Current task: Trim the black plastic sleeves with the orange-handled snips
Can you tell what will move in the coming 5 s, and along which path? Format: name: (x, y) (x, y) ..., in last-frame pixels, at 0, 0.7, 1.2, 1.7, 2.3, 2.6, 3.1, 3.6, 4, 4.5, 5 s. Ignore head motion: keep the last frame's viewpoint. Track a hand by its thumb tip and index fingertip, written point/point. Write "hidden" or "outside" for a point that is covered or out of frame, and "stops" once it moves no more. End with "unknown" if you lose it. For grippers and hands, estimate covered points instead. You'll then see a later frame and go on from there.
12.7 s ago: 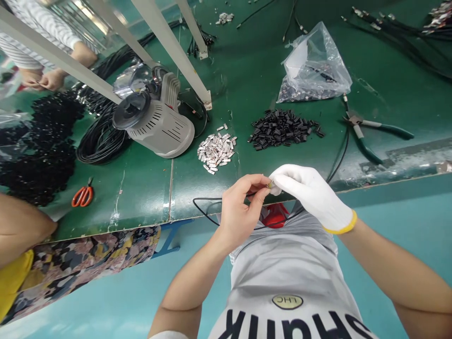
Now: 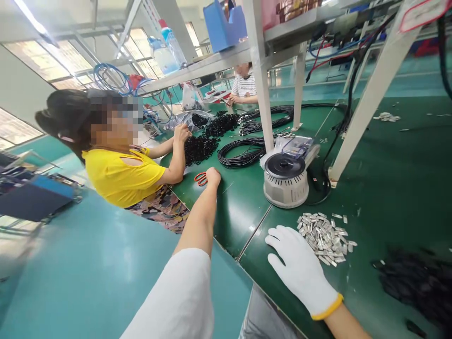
right hand: (275, 254)/(267, 242) (305, 312)/(293, 287) (311, 317)/(300, 299) (352, 322)/(337, 300) outside/(435, 334) (412, 318)/(399, 293) (434, 312)/(420, 287) (424, 275)/(412, 249) outside outside outside

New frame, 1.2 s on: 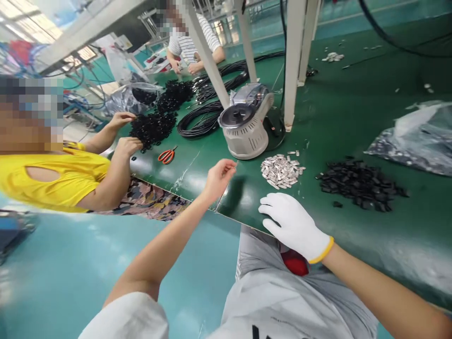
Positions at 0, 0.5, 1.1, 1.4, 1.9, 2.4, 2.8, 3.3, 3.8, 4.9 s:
left hand: (232, 169)/(235, 165) (279, 168)/(282, 168) (322, 179)/(327, 173) (311, 181)/(314, 179) (310, 183)/(312, 185) (320, 192)/(318, 190) (318, 192)/(317, 190) (307, 188)/(306, 182) (294, 183)/(285, 152) (318, 191)/(317, 187)
right hand: (268, 219)/(261, 213) (293, 210)/(285, 203) (350, 206)/(342, 198) (330, 195)/(324, 184) (343, 187)/(338, 177) (342, 169)/(338, 157) (399, 181)/(402, 159) (411, 179)/(410, 163) (417, 174)/(414, 161) unknown

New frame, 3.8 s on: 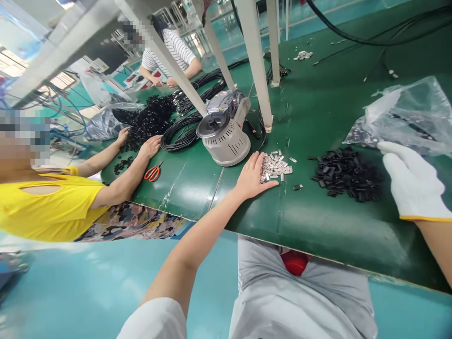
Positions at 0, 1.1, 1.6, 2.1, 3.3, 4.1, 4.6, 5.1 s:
left hand: (279, 183)/(266, 153) (301, 188)/(301, 184) (305, 198)/(303, 196) (308, 201)/(306, 195) (337, 206)/(331, 204) (318, 188)/(323, 184) (319, 191)/(323, 186) (314, 179)/(320, 177)

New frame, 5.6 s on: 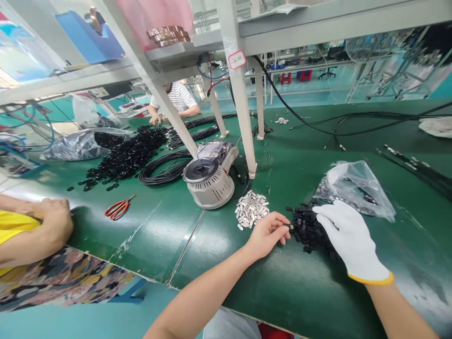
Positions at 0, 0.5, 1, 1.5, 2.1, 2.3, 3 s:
small black plastic sleeve: (291, 227) (290, 223) (295, 233) (294, 235) (292, 237) stops
left hand: (292, 229)/(288, 226) (290, 225)/(287, 220) (295, 231)/(293, 228) (295, 237)/(293, 236) (291, 238)/(289, 247) (290, 238)/(284, 248) (292, 246)/(281, 245)
right hand: (322, 219)/(317, 213) (313, 228)/(308, 219) (303, 237)/(302, 230) (300, 241)/(300, 234) (298, 243)/(298, 238) (297, 244)/(296, 239) (301, 243)/(296, 240)

